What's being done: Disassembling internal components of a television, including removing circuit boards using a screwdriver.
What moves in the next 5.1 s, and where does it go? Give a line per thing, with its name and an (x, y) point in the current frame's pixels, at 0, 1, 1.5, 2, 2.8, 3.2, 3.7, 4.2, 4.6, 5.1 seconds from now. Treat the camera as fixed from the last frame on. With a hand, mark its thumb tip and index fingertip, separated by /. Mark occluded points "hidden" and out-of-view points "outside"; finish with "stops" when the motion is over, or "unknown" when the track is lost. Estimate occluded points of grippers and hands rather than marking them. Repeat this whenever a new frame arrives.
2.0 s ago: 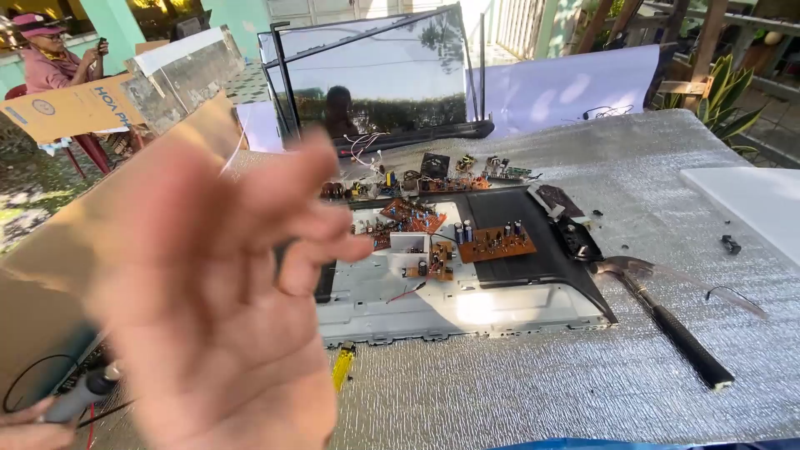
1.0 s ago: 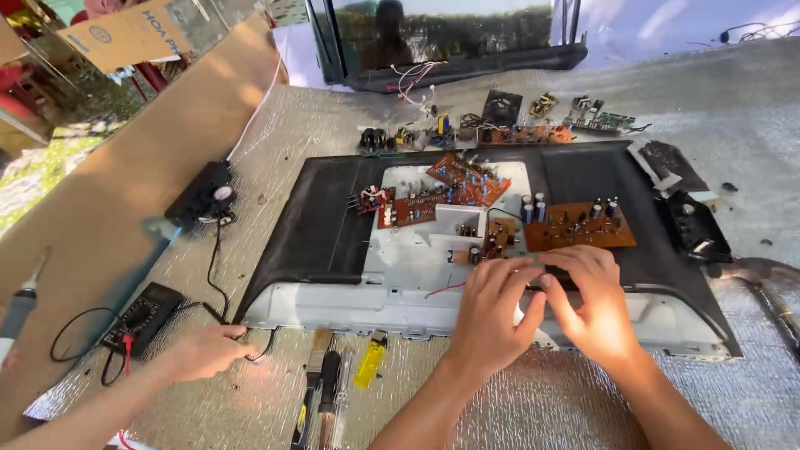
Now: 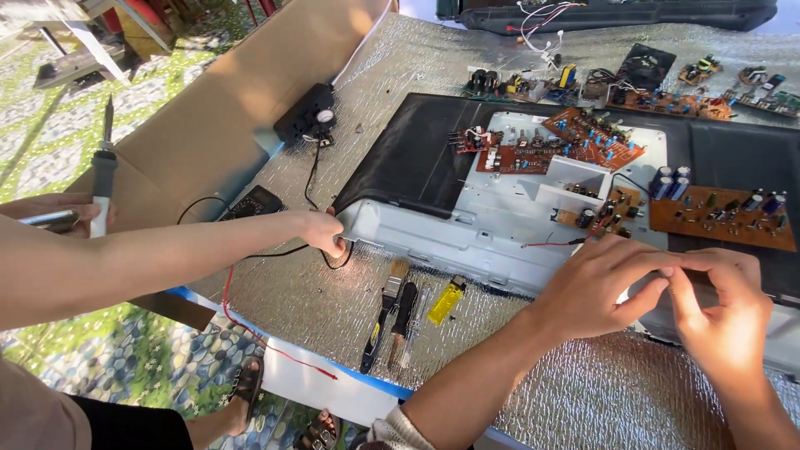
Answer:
left hand: (660, 280)/(675, 265) (670, 288)/(685, 280) (674, 289)/(690, 272) (660, 281)/(677, 267) (630, 335)/(655, 303) (635, 321)/(639, 329) (649, 319)/(646, 328) (645, 320)/(651, 331) (638, 333)/(662, 324) (677, 345)/(677, 337)
right hand: (672, 268)/(673, 264) (639, 291)/(632, 272) (647, 288)/(642, 268) (640, 292)/(645, 266) (746, 265)/(748, 259) outside outside outside outside (708, 299)/(707, 285)

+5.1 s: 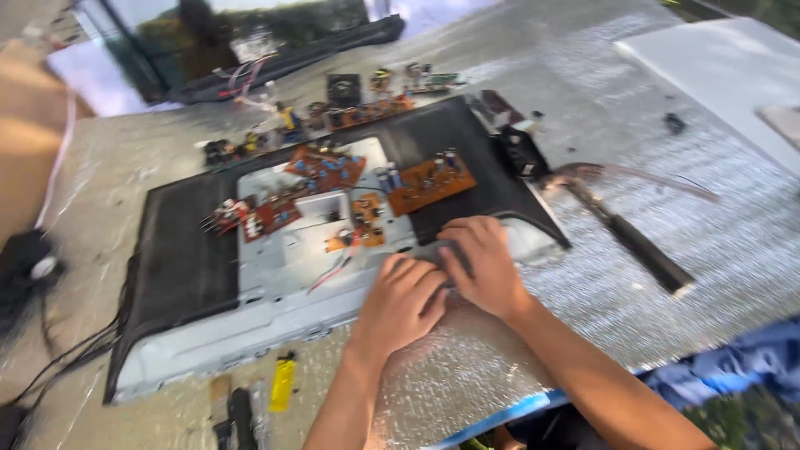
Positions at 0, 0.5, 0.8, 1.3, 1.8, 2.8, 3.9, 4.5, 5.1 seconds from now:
left hand: (447, 291)/(446, 284) (340, 244)/(326, 214) (350, 240)/(335, 218) (362, 240)/(337, 219) (361, 240)/(337, 218) (327, 239)/(337, 235) (328, 243)/(334, 232) (324, 250)/(333, 230) (320, 247)/(327, 224)
right hand: (443, 248)/(439, 238) (386, 242)/(385, 226) (393, 239)/(395, 216) (386, 248)/(393, 216) (386, 249)/(395, 222) (387, 256)/(386, 224) (396, 252)/(396, 214) stops

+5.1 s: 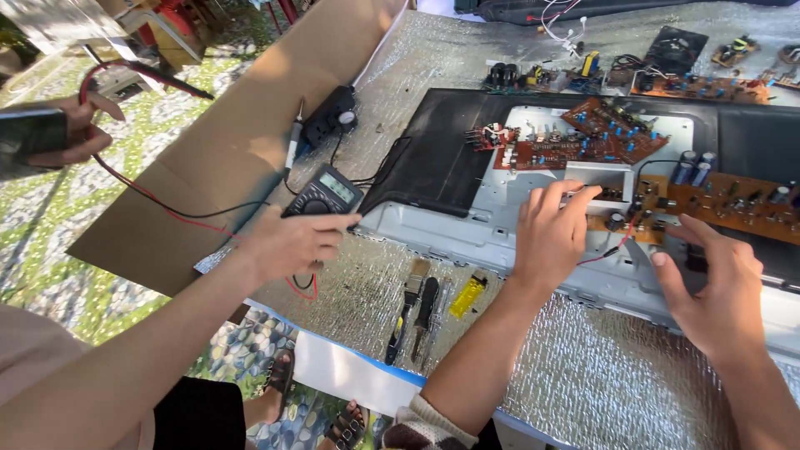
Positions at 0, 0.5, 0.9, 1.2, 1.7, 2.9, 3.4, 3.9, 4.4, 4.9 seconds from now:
yellow circuit board with metal heatsink: (615, 200) (617, 201) (617, 201) (617, 201) (617, 201) (630, 198) (592, 198) (598, 212) (597, 213) (622, 218)
orange circuit board with tall capacitors: (738, 204) (738, 204) (738, 204) (738, 204) (738, 204) (738, 204) (751, 205) (743, 186) (734, 180) (744, 175)
clear-handled tester screwdriver: (439, 319) (439, 319) (439, 319) (443, 296) (637, 285) outside outside outside outside outside
left hand: (576, 209)/(597, 192) (444, 313)/(430, 305) (428, 315)/(418, 307) (440, 318)/(424, 327) (606, 304)/(596, 298) (568, 212)/(594, 208) (555, 210)/(566, 207) (566, 217)/(575, 220) (566, 217)/(575, 217) (583, 224)/(603, 212)
right hand: (657, 259)/(683, 216) (656, 263)/(671, 232) (644, 269)/(649, 246) (647, 268)/(650, 248) (651, 282)/(624, 268) (759, 250)/(763, 234) (753, 244)/outside (755, 218)/outside (759, 212)/outside (772, 204)/outside

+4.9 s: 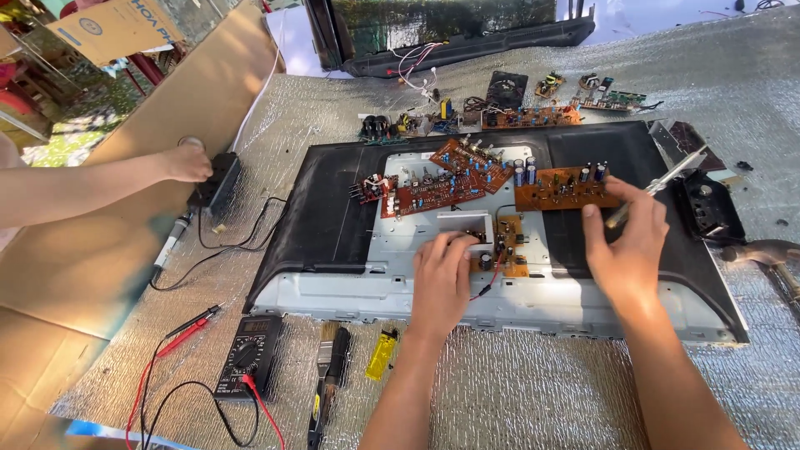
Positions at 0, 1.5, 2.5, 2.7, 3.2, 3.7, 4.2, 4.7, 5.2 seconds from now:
long red circuit board: (431, 193) (431, 193) (433, 186) (434, 184) (416, 196) (409, 193) stops
small red circuit board with audio jacks: (375, 190) (353, 188) stops
clear-handled tester screwdriver: (652, 189) (534, 214) stops
left hand: (461, 256)/(475, 241) (364, 208)/(347, 190) (420, 204)/(400, 172) (412, 205)/(400, 178) (387, 208)/(393, 176) (415, 185)/(422, 166) (490, 174)/(466, 149) (487, 177)/(449, 171) (488, 166)/(447, 168)
right hand: (588, 210)/(606, 189) (497, 271)/(502, 235) stops

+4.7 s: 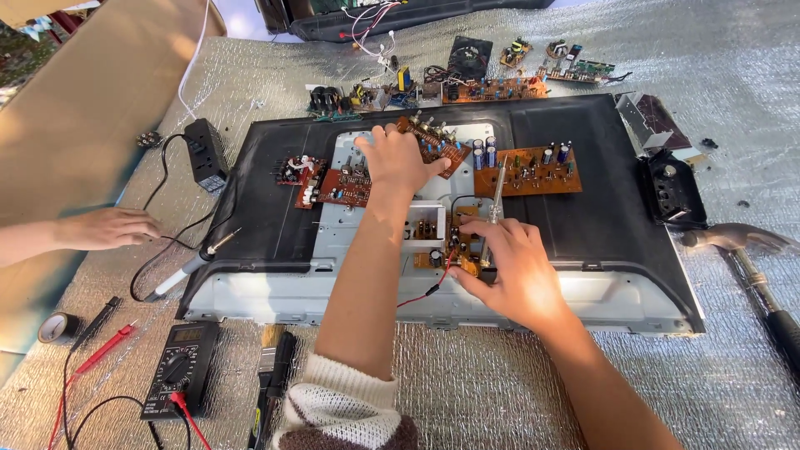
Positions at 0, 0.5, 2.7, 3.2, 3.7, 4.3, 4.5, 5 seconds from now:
yellow circuit board with metal heatsink: (448, 236) (447, 241) (428, 224) (435, 230) (437, 230) (435, 234) stops
orange circuit board with tall capacitors: (526, 171) (526, 171) (526, 171) (526, 171) (526, 171) (526, 171) (519, 165) (524, 152)
brown circuit board with knobs and blue capacitors: (435, 145) (429, 148) (409, 143) stops
clear-handled tester screwdriver: (496, 206) (495, 207) (495, 195) (496, 194) (496, 197) (619, 148) (602, 130) (599, 117)
right hand: (456, 270)/(462, 232) (453, 272)/(461, 233) (446, 260)/(457, 213) (454, 265)/(459, 219) (455, 270)/(460, 222) (537, 187)/(565, 157) (520, 178)/(562, 133) (525, 167)/(563, 127)

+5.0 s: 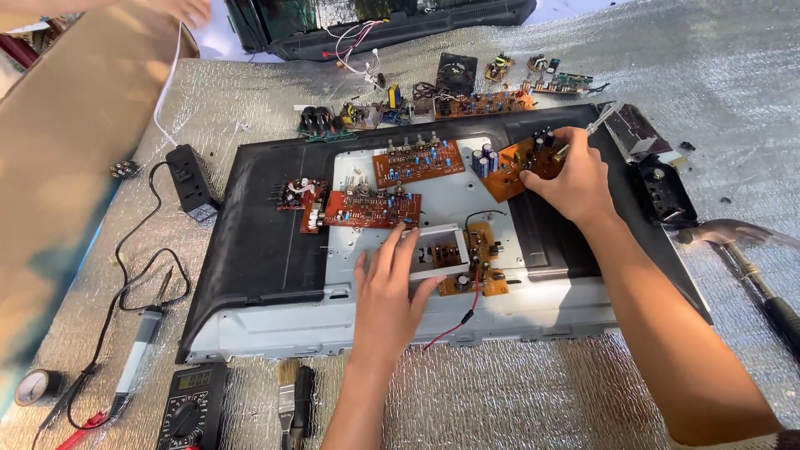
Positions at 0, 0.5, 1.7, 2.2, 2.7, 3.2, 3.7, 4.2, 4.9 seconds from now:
clear-handled tester screwdriver: (592, 127) (607, 128) (596, 135) (545, 139) (523, 150) (498, 191) stops
right hand: (527, 180)/(562, 139) (523, 168)/(568, 140) (531, 161)/(568, 137) (543, 162)/(550, 121) (531, 163)/(529, 148) (508, 194)/(500, 183) (539, 167)/(576, 131) (554, 159)/(601, 126) (579, 147)/(576, 151)

